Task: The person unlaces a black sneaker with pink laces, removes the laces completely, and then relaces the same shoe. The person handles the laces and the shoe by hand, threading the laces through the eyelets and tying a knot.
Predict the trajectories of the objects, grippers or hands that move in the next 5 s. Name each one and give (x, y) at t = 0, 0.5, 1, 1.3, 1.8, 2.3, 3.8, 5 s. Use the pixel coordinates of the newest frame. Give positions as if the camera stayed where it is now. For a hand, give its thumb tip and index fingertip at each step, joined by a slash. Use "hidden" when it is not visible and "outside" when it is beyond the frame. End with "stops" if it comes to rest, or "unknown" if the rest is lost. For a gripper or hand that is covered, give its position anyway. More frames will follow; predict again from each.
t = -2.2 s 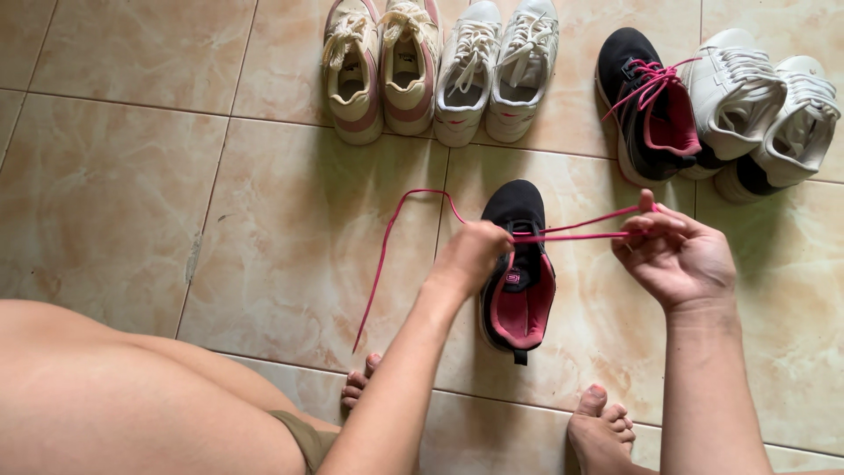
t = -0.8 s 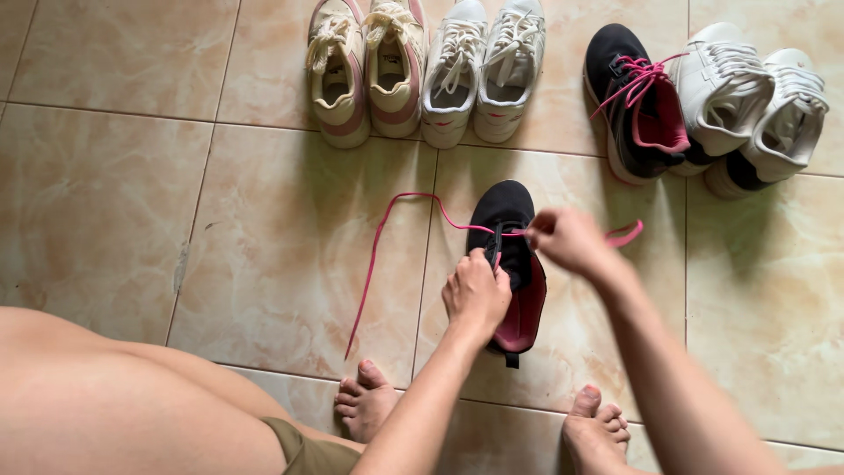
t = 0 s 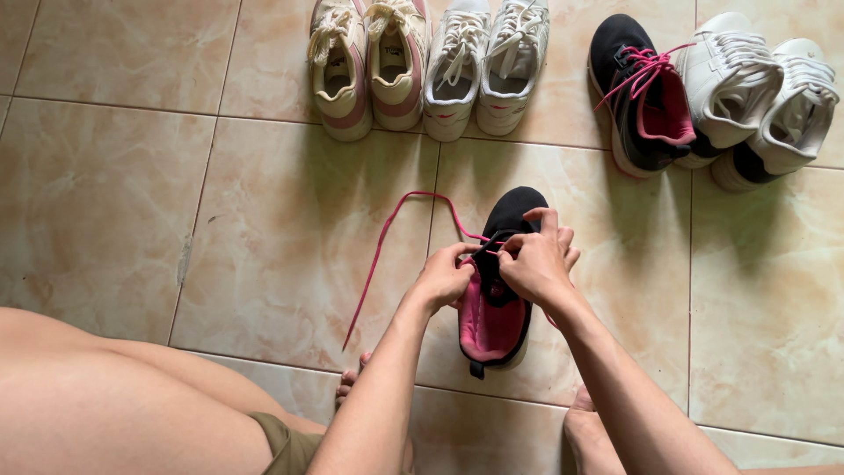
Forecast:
black sneaker with pink lining: (501, 280) (497, 281) (485, 282) (486, 285) (490, 287) (512, 286) (515, 280) (518, 279)
pink shoelace: (493, 241) (488, 242) (474, 243) (473, 245) (477, 246) (494, 244) (498, 248) (504, 247)
left hand: (471, 267)/(482, 247) (468, 267)/(459, 258) (449, 269)/(443, 258) (446, 275)/(445, 252) (448, 279)/(453, 256) (486, 281)/(478, 260) (477, 257)/(481, 243) (472, 262)/(491, 243)
right hand: (501, 259)/(502, 256) (503, 258)/(502, 255) (482, 266)/(488, 266) (484, 266)/(489, 270) (488, 265)/(487, 261) (502, 257)/(505, 252) (538, 274)/(577, 255) (561, 245)/(547, 234)

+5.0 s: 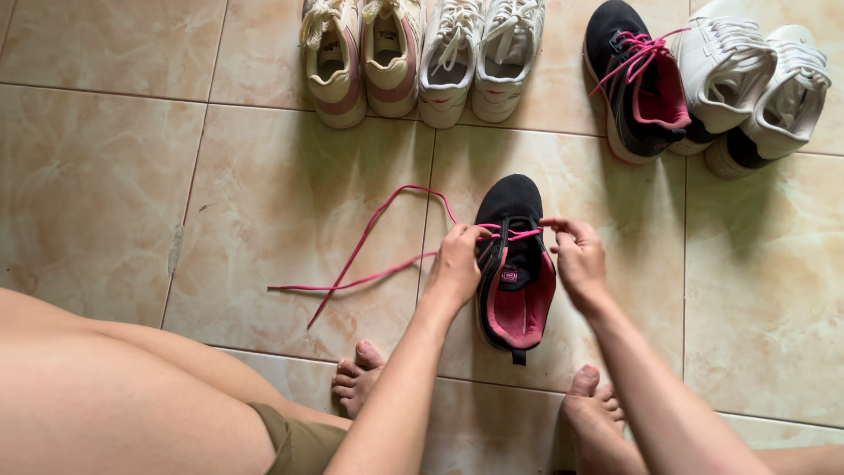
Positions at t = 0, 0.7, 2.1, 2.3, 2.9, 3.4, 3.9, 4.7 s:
black sneaker with pink lining: (513, 267) (512, 273) (495, 283) (488, 286) (515, 267) stops
pink shoelace: (498, 234) (500, 238) (473, 251) (464, 252) (477, 233) (488, 221) (490, 236) (488, 236)
left hand: (466, 249)/(485, 230) (492, 243)/(491, 236) (451, 240)/(458, 254) (448, 236)/(451, 243) (417, 192)/(431, 198) (299, 167)/(312, 153) (277, 212)/(289, 193) (354, 172)/(360, 172)
right hand: (555, 231)/(542, 221) (525, 245)/(521, 239) (519, 263)/(521, 242) (508, 267)/(509, 246) (513, 241)/(522, 194) (499, 207)/(487, 216) (506, 223)/(499, 227) (539, 269)/(543, 267)

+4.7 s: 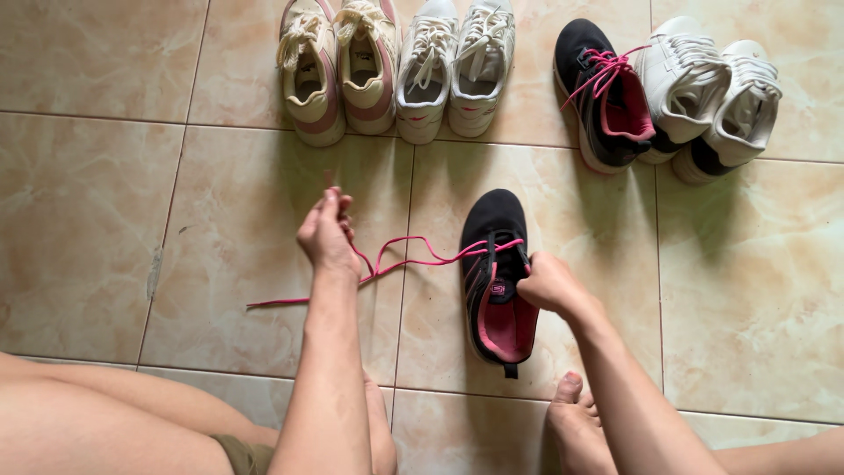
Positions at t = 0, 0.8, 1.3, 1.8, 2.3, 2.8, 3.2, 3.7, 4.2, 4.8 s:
black sneaker with pink lining: (498, 281) (445, 284) (446, 288) (467, 284) (467, 285) (481, 286) (473, 284) (473, 286) (461, 286) (449, 292)
pink shoelace: (468, 251) (394, 265) (397, 270) (419, 270) (423, 269) (443, 267) (441, 268) (440, 269) (431, 260) (403, 263)
left hand: (330, 191)/(337, 191) (451, 258)/(447, 258) (452, 264)/(449, 266) (484, 262)/(480, 263) (493, 268)/(480, 266) (516, 277)/(503, 267) (509, 270)/(495, 267) (513, 273)/(493, 270) (487, 263)/(483, 265) (461, 259)/(460, 260)
right hand: (521, 282)/(526, 279) (469, 286)/(468, 252) (470, 278)/(466, 253) (501, 272)/(499, 258) (509, 271)/(515, 268) (518, 283)/(513, 262) (514, 279)/(509, 264) (513, 288)/(508, 265) (501, 278)/(495, 262) (478, 257)/(476, 259)

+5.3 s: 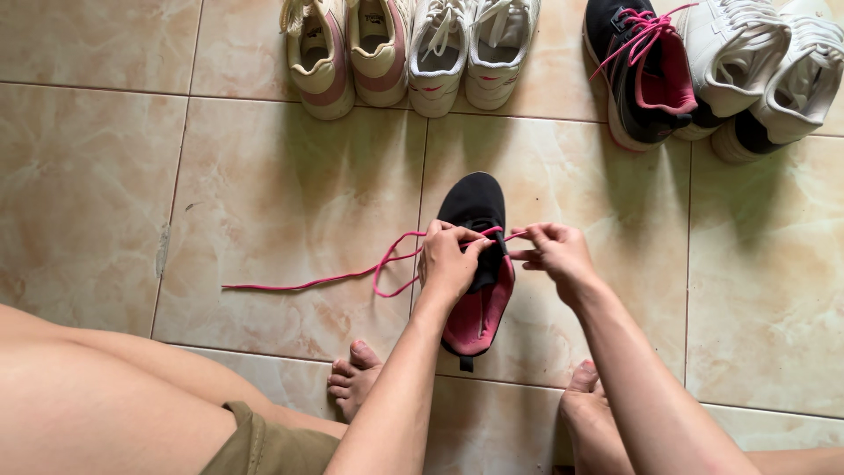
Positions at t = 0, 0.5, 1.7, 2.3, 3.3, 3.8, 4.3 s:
black sneaker with pink lining: (475, 269) (478, 269) (482, 266) (485, 268) (504, 253) (490, 251) (479, 245)
pink shoelace: (422, 236) (478, 236) (485, 233) (492, 234) (507, 217) (478, 214) (463, 214)
left hand: (486, 241)/(480, 238) (471, 243)/(467, 225) (466, 261)/(429, 230) (476, 249)/(472, 229) (499, 248)/(481, 238) (459, 238)/(457, 227) (442, 245)/(439, 236)
right hand: (533, 223)/(521, 231) (779, 201)/(753, 197) (609, 233)/(600, 222) (519, 249)/(519, 244) (571, 176)/(555, 178) (495, 221)/(496, 221) (479, 206)/(481, 205)

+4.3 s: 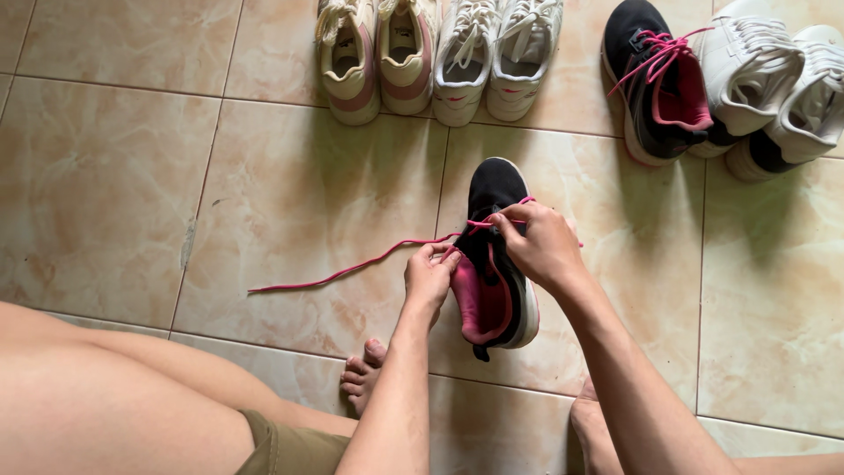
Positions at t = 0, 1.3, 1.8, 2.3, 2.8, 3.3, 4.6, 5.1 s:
left hand: (457, 255)/(453, 246) (465, 258)/(464, 255) (465, 257)/(464, 255) (469, 251)/(472, 247) (467, 249)/(469, 245) (459, 249)/(464, 253) stops
right hand: (497, 218)/(498, 218) (481, 260)/(487, 262) (483, 261)/(490, 267) (477, 256)/(485, 258) (484, 253)/(488, 253) (489, 251)/(489, 252) (478, 256)/(487, 259) (473, 256)/(483, 259)

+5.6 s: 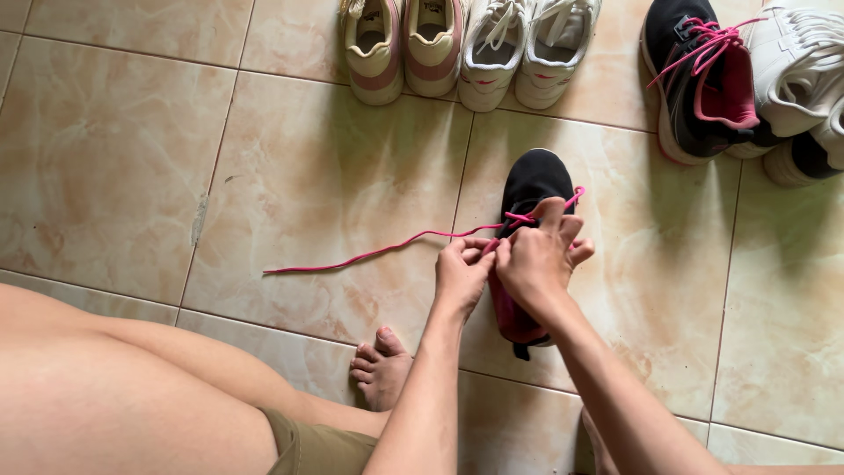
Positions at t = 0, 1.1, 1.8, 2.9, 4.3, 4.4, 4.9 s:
pink shoelace: (513, 220) (527, 217) (537, 217) (534, 213) (510, 237) (510, 236) (520, 230)
left hand: (495, 248)/(491, 243) (463, 213)/(471, 216) (502, 237)/(507, 212) (503, 237)/(520, 218) (507, 243)/(511, 263) (502, 243)/(507, 262) (518, 253)/(514, 249)
right hand: (501, 249)/(511, 255) (558, 258)/(581, 257) (557, 261)/(569, 245) (552, 235)/(556, 216) (531, 265)/(528, 250) (535, 259)/(529, 247) (536, 259)/(532, 250)

